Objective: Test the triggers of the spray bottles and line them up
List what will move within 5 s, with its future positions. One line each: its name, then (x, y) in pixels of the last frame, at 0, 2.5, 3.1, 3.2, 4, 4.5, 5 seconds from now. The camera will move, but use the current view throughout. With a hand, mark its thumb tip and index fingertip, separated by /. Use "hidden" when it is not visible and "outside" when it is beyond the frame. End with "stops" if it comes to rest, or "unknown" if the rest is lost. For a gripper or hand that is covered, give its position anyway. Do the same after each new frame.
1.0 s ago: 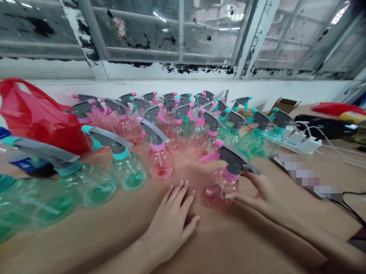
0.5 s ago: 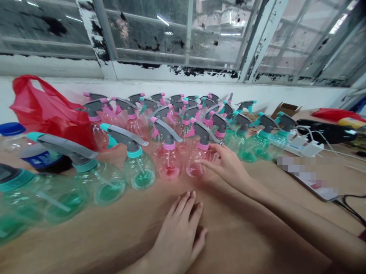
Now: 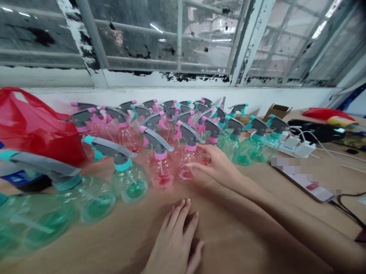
pink spray bottle with grey head: (212, 142) (213, 194) (219, 192) stops
left hand: (193, 239)/(198, 215) (196, 226)/(192, 198) (196, 227)/(194, 201) (196, 227)/(193, 200) stops
right hand: (190, 163)/(195, 147) (199, 183)/(189, 168) (202, 183)/(193, 177) (202, 182)/(201, 184) (206, 182)/(210, 183) (203, 182)/(203, 183) (204, 184)/(206, 184)

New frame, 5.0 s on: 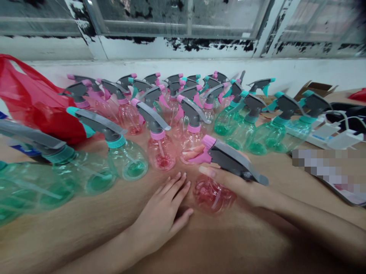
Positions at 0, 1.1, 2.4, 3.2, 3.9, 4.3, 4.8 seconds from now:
right hand: (200, 172)/(204, 171) (201, 171)/(198, 164) unknown

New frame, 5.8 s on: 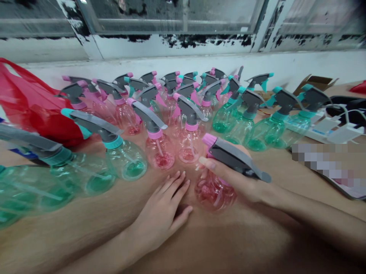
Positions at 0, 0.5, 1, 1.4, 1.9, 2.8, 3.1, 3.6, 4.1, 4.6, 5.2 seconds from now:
pink spray bottle with grey head: (220, 179) (219, 179) (223, 188) (237, 173) (219, 136) (221, 129) stops
green spray bottle with grey head: (245, 123) (245, 123) (245, 123) (245, 123) (245, 123) (245, 123) (272, 116) (303, 135) (277, 194) (214, 228) (206, 197)
left hand: (190, 207)/(190, 182) (190, 207)/(189, 182) (191, 206)/(189, 182) (189, 204)/(189, 181) (191, 202)/(191, 181) (245, 176)/(244, 163) (245, 175)/(245, 164) (245, 166)/(239, 149) (255, 213)/(247, 174) (214, 255)/(209, 192) (184, 215)/(188, 187)
right hand: (199, 161)/(213, 171) (199, 165)/(198, 159) (206, 186)/(210, 147) (227, 173)/(241, 175) (209, 129)/(220, 125) (254, 120)/(262, 111) (236, 123)/(247, 110) (252, 143)/(264, 133) (272, 220)/(262, 173) (190, 217)/(186, 197) (193, 175)/(193, 164)

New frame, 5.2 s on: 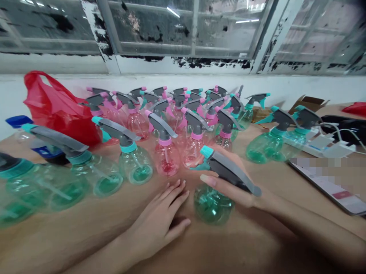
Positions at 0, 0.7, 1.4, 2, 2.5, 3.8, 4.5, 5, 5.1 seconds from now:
right hand: (202, 177)/(202, 168) (201, 179)/(201, 168) (204, 178)/(200, 167) (201, 181)/(208, 177) (205, 177)/(208, 171) (203, 179)/(214, 177) (204, 180)/(204, 174) stops

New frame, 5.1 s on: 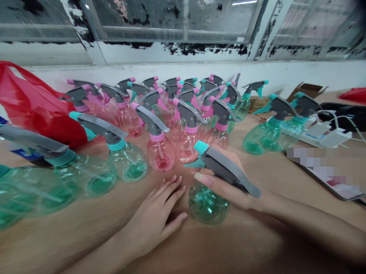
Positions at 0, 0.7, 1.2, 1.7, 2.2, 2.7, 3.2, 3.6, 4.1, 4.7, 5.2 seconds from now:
green spray bottle with grey head: (212, 191) (212, 189) (213, 190) (213, 190) (215, 190) (214, 190) (214, 198) (221, 200) (259, 148) (247, 131) (245, 130)
left hand: (184, 214)/(186, 188) (184, 214)/(187, 188) (184, 214)/(187, 188) (184, 214)/(186, 189) (184, 214)/(187, 188) (184, 214)/(188, 188) (184, 215)/(186, 190) (184, 213)/(184, 188) (206, 208)/(207, 189) (225, 192)/(231, 176) (223, 190)/(232, 173)
right hand: (196, 180)/(199, 171) (198, 177)/(209, 174) (196, 177)/(207, 173) (196, 177)/(208, 175) (198, 180)/(205, 176) (196, 188)/(199, 175) (201, 199)/(195, 165) (214, 208)/(210, 157) (252, 150)/(256, 144) (238, 132)/(244, 125) (251, 133)/(254, 120)

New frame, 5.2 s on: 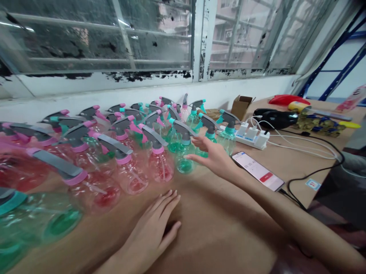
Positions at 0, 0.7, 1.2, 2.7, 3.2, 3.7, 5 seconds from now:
green spray bottle with grey head: (209, 139) (211, 145) (199, 204) outside outside outside outside
left hand: (174, 221)/(181, 198) (175, 220)/(181, 198) (182, 234)/(176, 193) outside/(108, 242) outside/(108, 243) stops
right hand: (188, 156)/(192, 142) (203, 146)/(212, 139) (192, 220)/(201, 192) outside/(12, 273) outside outside/(23, 253) outside

